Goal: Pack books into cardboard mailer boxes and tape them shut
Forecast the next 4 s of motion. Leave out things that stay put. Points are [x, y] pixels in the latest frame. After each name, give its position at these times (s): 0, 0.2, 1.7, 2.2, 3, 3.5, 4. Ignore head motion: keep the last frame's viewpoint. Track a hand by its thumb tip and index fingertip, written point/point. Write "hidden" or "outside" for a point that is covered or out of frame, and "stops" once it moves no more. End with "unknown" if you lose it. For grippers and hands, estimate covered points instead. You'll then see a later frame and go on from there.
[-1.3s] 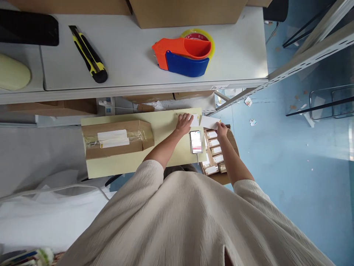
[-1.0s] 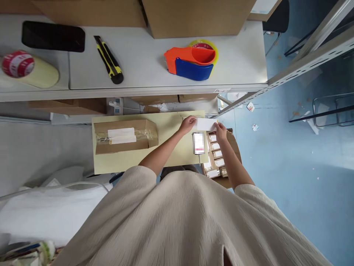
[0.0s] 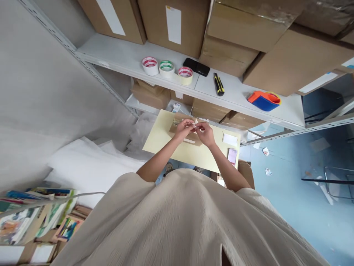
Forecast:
white adhesive label: [196, 124] [186, 124] [167, 123] [159, 117] [168, 118] [189, 123] [191, 127]
left hand: [197, 125]/[192, 123] [187, 124]/[183, 123] unknown
right hand: [194, 127]/[195, 126] [184, 125]/[186, 126] [172, 119]/[175, 122] [165, 114]/[168, 117] [173, 119]/[177, 121] [195, 126]/[196, 128] [199, 133]/[196, 133]

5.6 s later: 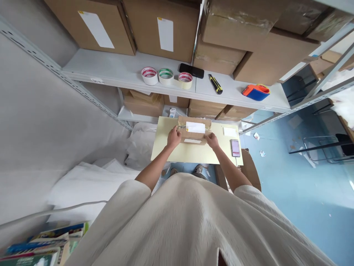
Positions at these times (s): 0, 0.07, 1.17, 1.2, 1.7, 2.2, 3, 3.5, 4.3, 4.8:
white adhesive label: [196, 127] [196, 127] [283, 168] [284, 170] [271, 192] [253, 194] [236, 189] [245, 189] hidden hidden
taped cardboard mailer box: [194, 129] [194, 129] [280, 166] [281, 168] [269, 191] [252, 192] [235, 189] [244, 189] hidden hidden
left hand: [180, 132]/[177, 125] [179, 132]/[178, 125] [262, 160]/[262, 150] [263, 161]/[264, 152] [257, 181]/[257, 172] [240, 188]/[241, 179] [229, 185]/[230, 183] [237, 182]/[239, 182] [237, 151]/[240, 148] [202, 149]/[202, 142]
right hand: [204, 133]/[205, 133] [204, 133]/[206, 134] [285, 183]/[291, 177] [286, 185]/[291, 180] [275, 204]/[277, 204] [261, 201]/[265, 199] [240, 192]/[243, 188] [246, 195]/[248, 192] [252, 161]/[249, 157] [224, 146]/[220, 144]

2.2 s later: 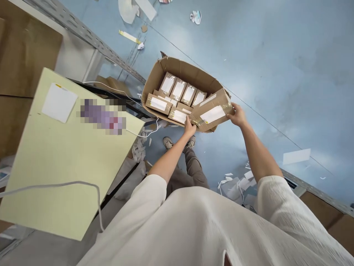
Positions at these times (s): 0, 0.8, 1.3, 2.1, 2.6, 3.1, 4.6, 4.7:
white adhesive label: [213, 115] [202, 119] [202, 118] hidden hidden hidden hidden hidden
taped cardboard mailer box: [212, 112] [201, 120] [202, 118] hidden hidden hidden hidden hidden
left hand: [197, 126]/[191, 112] [191, 127]/[192, 122] [187, 127]/[190, 122] [99, 144]/[98, 131] [59, 220]/[46, 211] outside outside outside
right hand: [224, 113]/[228, 103] [207, 116]/[208, 106] [208, 122]/[211, 113] [136, 126]/[133, 118] [65, 181]/[68, 175] [80, 258]/[85, 249] outside outside

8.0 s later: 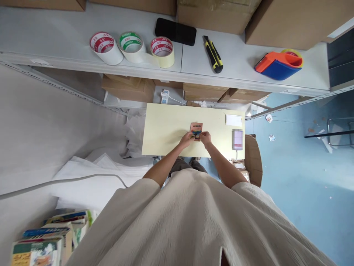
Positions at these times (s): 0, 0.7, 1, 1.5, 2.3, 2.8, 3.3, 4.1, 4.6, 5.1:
small peach-colored book: [196, 132] [189, 131] [189, 131] [196, 131] [186, 131] [181, 127] [159, 117] [154, 113] stops
left hand: [195, 138]/[195, 133] [183, 133]/[184, 129] [186, 138]/[187, 134] [195, 138]/[195, 134] [180, 133]/[181, 131] [176, 146]/[180, 134] [162, 141]/[159, 123] [159, 138]/[155, 120] [177, 124]/[175, 111] [202, 124]/[202, 112]

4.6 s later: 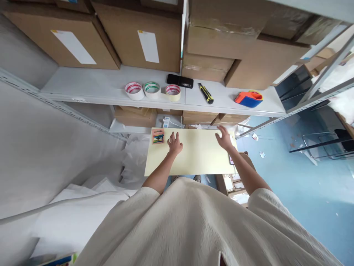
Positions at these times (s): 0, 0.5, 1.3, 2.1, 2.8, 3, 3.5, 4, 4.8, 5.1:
orange and blue tape dispenser: [249, 98] [249, 99] [236, 126] [223, 153] stops
white foam wrap sheet: hidden hidden hidden hidden [114, 217] [114, 217] [114, 217] [114, 217] [116, 215] [132, 202]
left hand: [180, 144]/[178, 133] [202, 141]/[201, 132] [207, 148]/[204, 142] [196, 156]/[195, 150] [172, 176]/[167, 169] [160, 191]/[155, 184] [130, 227]/[126, 217] [129, 232]/[126, 221] [134, 217]/[128, 208] [146, 202]/[143, 191]
right hand: [216, 134]/[215, 127] [251, 104]/[253, 93] [235, 135]/[234, 132] [218, 158]/[219, 157] [189, 159]/[188, 159] [176, 171]/[176, 173] [141, 203]/[139, 201] [131, 208]/[131, 199] [139, 197]/[136, 191] unknown

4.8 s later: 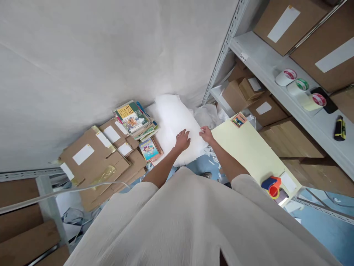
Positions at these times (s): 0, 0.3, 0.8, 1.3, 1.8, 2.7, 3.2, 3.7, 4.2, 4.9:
small peach-colored book: [238, 120] [238, 120] [238, 120] [238, 120] [238, 120] [237, 117] [236, 117] [236, 118] [245, 138] [239, 150]
white foam wrap sheet: [181, 127] [192, 131] [232, 141] [236, 149] [235, 145] [231, 146] [232, 146] [231, 146] [233, 146] [231, 144]
left hand: [189, 138]/[189, 131] [200, 140]/[202, 133] [228, 148]/[229, 143] [229, 154]/[232, 150] [228, 150]/[231, 148] [231, 120]/[227, 117] [230, 120]/[230, 115] [231, 121]/[230, 117] [237, 134]/[238, 135] [232, 150]/[231, 149]

